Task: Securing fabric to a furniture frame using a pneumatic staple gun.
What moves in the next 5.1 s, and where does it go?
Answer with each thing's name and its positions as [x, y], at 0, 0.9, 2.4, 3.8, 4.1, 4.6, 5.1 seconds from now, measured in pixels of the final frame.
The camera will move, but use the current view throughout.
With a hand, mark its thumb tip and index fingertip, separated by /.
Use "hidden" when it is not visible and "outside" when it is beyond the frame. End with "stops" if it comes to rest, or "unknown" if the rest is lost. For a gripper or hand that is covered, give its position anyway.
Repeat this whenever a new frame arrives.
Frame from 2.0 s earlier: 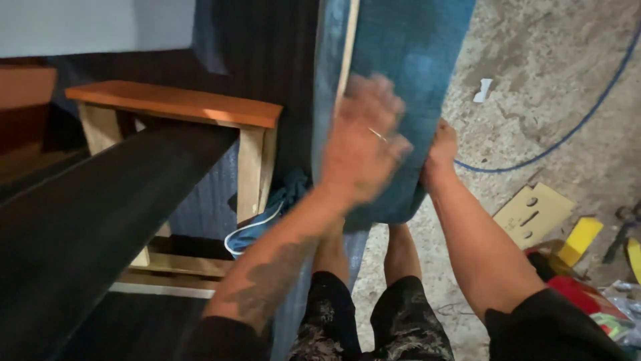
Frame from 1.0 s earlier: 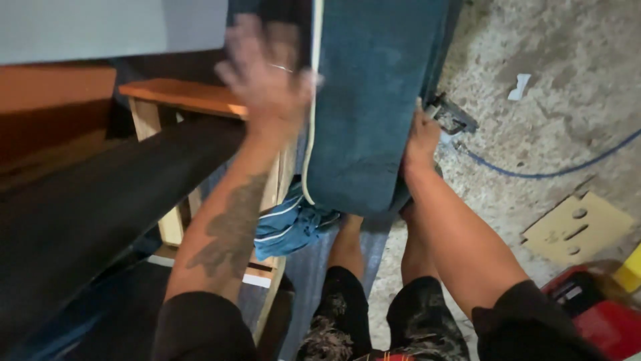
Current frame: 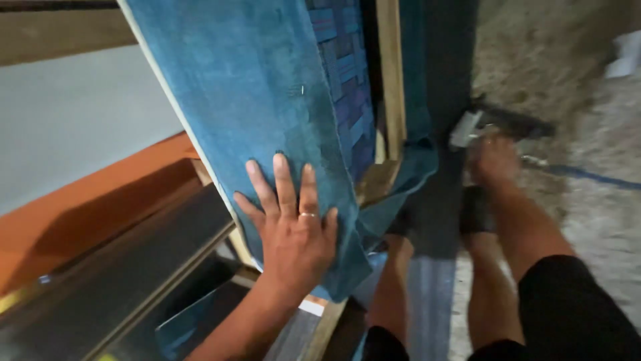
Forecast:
teal upholstered seat cushion with white piping: [285, 105] [276, 127] [312, 183] [325, 162] [330, 146] [299, 132] [306, 131]
pneumatic staple gun: [493, 130] [402, 187] hidden [457, 202] [457, 202] [506, 124] [418, 233]
left hand: [335, 213]/[311, 168] [338, 216]/[296, 164] [333, 245]/[332, 221] [348, 277]/[332, 233] [358, 256]/[358, 224] [362, 247]/[338, 211] [361, 243]/[341, 206]
right hand: [471, 153]/[482, 134] [405, 209]/[387, 182] [378, 244]/[372, 228] [389, 217]/[386, 222] [392, 207]/[393, 217] [487, 160]/[506, 128] [430, 249]/[417, 215]

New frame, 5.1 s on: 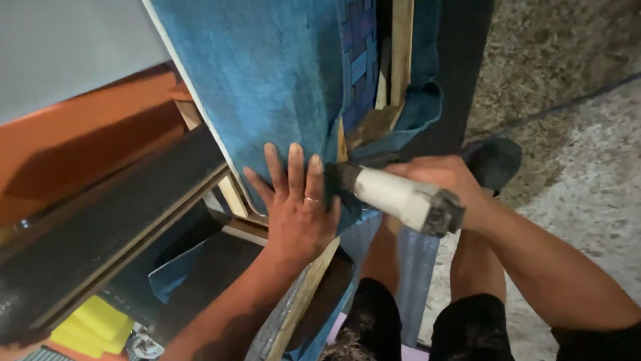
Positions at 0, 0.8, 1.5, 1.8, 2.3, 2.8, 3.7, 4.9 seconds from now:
teal upholstered seat cushion with white piping: [285, 75] [285, 93] [293, 98] [308, 107] [297, 125] [310, 132] [314, 130] [276, 73]
pneumatic staple gun: [401, 196] [415, 196] [542, 112] [530, 137] [530, 137] [530, 137] [530, 137] [518, 102]
left hand: [337, 199]/[316, 158] [342, 200]/[316, 157] [309, 198]/[306, 156] [325, 208]/[334, 167] [338, 219]/[339, 195] [307, 231]/[304, 192] [263, 182]/[244, 144] [333, 196]/[307, 165]
right hand: [404, 208]/[396, 174] [413, 213]/[402, 174] [499, 132]/[520, 113] [365, 216]/[375, 226] [366, 189]/[363, 183] [382, 156]/[369, 169] [386, 151]/[381, 163] [511, 122]/[529, 102]

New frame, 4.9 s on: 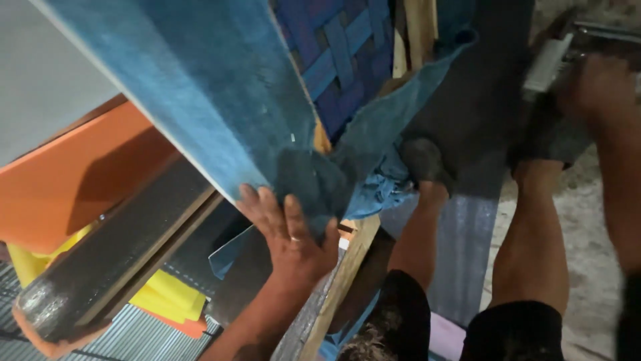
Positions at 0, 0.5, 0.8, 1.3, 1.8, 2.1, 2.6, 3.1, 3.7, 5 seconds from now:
teal upholstered seat cushion with white piping: [240, 70] [230, 88] [223, 106] [231, 123] [220, 135] [184, 145] [364, 120] outside [286, 296] [272, 219]
pneumatic staple gun: [576, 58] [406, 198] [416, 203] [414, 223] [425, 182] [594, 74] [631, 155] stops
left hand: [332, 215]/[287, 194] [325, 214]/[283, 196] [324, 218]/[279, 201] [327, 230]/[273, 208] [330, 244]/[260, 231] [304, 289]/[266, 280] [358, 322]/[360, 315] [276, 349]/[264, 329] [299, 358]/[293, 342] [255, 325]/[240, 297]
right hand: [567, 88]/[595, 60] [403, 222]/[380, 189] [408, 220]/[383, 192] [402, 235]/[382, 213] [426, 212]/[404, 176] [535, 130]/[552, 83] outside outside [259, 233]/[298, 204] [347, 298]/[345, 280]

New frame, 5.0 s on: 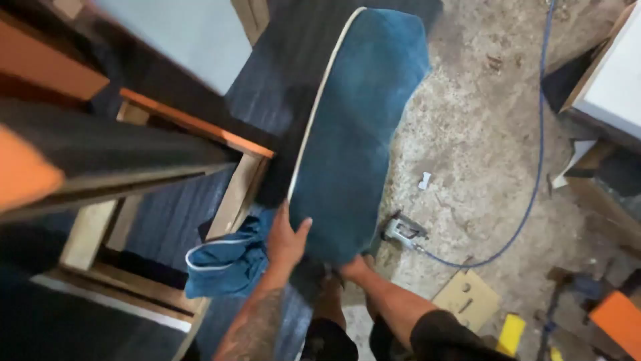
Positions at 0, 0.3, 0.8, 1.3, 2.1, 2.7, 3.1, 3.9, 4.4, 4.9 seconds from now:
teal upholstered seat cushion with white piping: [356, 135] [357, 137] [376, 131] [386, 130] [417, 105] [412, 92] [433, 79] [426, 75] [410, 84] [431, 79]
left hand: [310, 223]/[286, 201] [301, 209]/[285, 203] [289, 201]/[275, 194] [334, 161]/[319, 157] [454, 67]/[439, 31] [458, 81]/[470, 55] [457, 77]/[462, 55] [449, 76]/[466, 57] [409, 18]/[403, 16] [453, 78]/[462, 40]
right hand: [328, 262]/[327, 245] [358, 228]/[354, 219] [456, 80]/[449, 78] [455, 97]/[440, 101] [460, 103]/[441, 105] [455, 91]/[447, 91] [456, 93]/[445, 102] [443, 67]/[432, 84] [439, 76]/[432, 96] [441, 67]/[428, 81]

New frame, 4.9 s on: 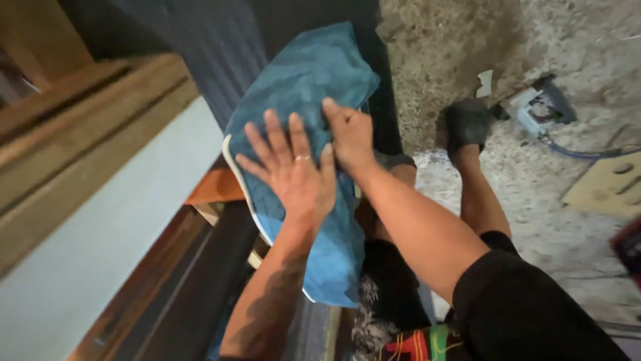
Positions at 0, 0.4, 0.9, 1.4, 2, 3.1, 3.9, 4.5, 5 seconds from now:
teal upholstered seat cushion with white piping: [311, 165] [342, 127] [367, 102] [317, 130] [301, 146] [268, 175] [328, 210] [327, 205] [319, 207]
pneumatic staple gun: [539, 106] [539, 106] [482, 126] [390, 158] [372, 150] [428, 76] [415, 94] [402, 110] [402, 110]
left hand: [333, 147]/[299, 114] [322, 138]/[290, 108] [337, 123]/[311, 85] [318, 133]/[289, 101] [314, 143]/[280, 110] [299, 132]/[271, 104] [251, 173]/[258, 151] [252, 162]/[266, 129] [322, 183]/[288, 142]
right hand: [327, 104]/[326, 128] [417, 109]/[420, 111] [485, 126]/[484, 132] [397, 160]/[378, 136] [383, 161]/[359, 135] [419, 117]/[422, 107] [384, 148]/[370, 149] [380, 145]/[372, 150] [371, 139]/[369, 151]

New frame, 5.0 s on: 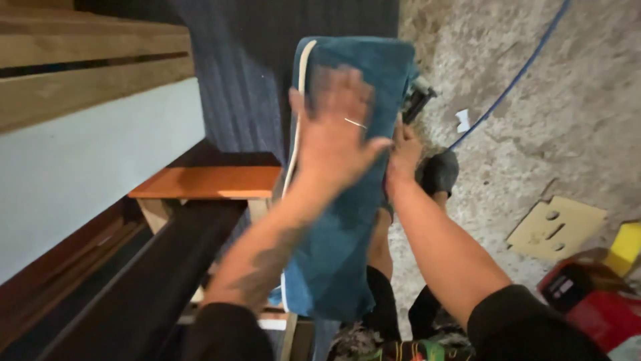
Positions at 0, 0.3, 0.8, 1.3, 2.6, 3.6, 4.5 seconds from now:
teal upholstered seat cushion with white piping: [343, 175] [353, 167] [357, 171] [362, 174] [361, 172] [368, 166] [439, 95]
pneumatic staple gun: [418, 98] [418, 98] [418, 98] [418, 98] [418, 98] [418, 98] [439, 79]
left hand: [381, 131]/[359, 74] [403, 144]/[415, 99] [318, 81]/[311, 46] [310, 87]/[301, 96] [327, 167]/[313, 131] [383, 81]/[348, 27] [432, 117]/[445, 54]
right hand: [400, 122]/[392, 136] [427, 109]/[408, 103] [422, 111]/[405, 124] [426, 111]/[407, 126] [419, 106]/[407, 130] [424, 101]/[412, 125] [415, 80]/[437, 80]

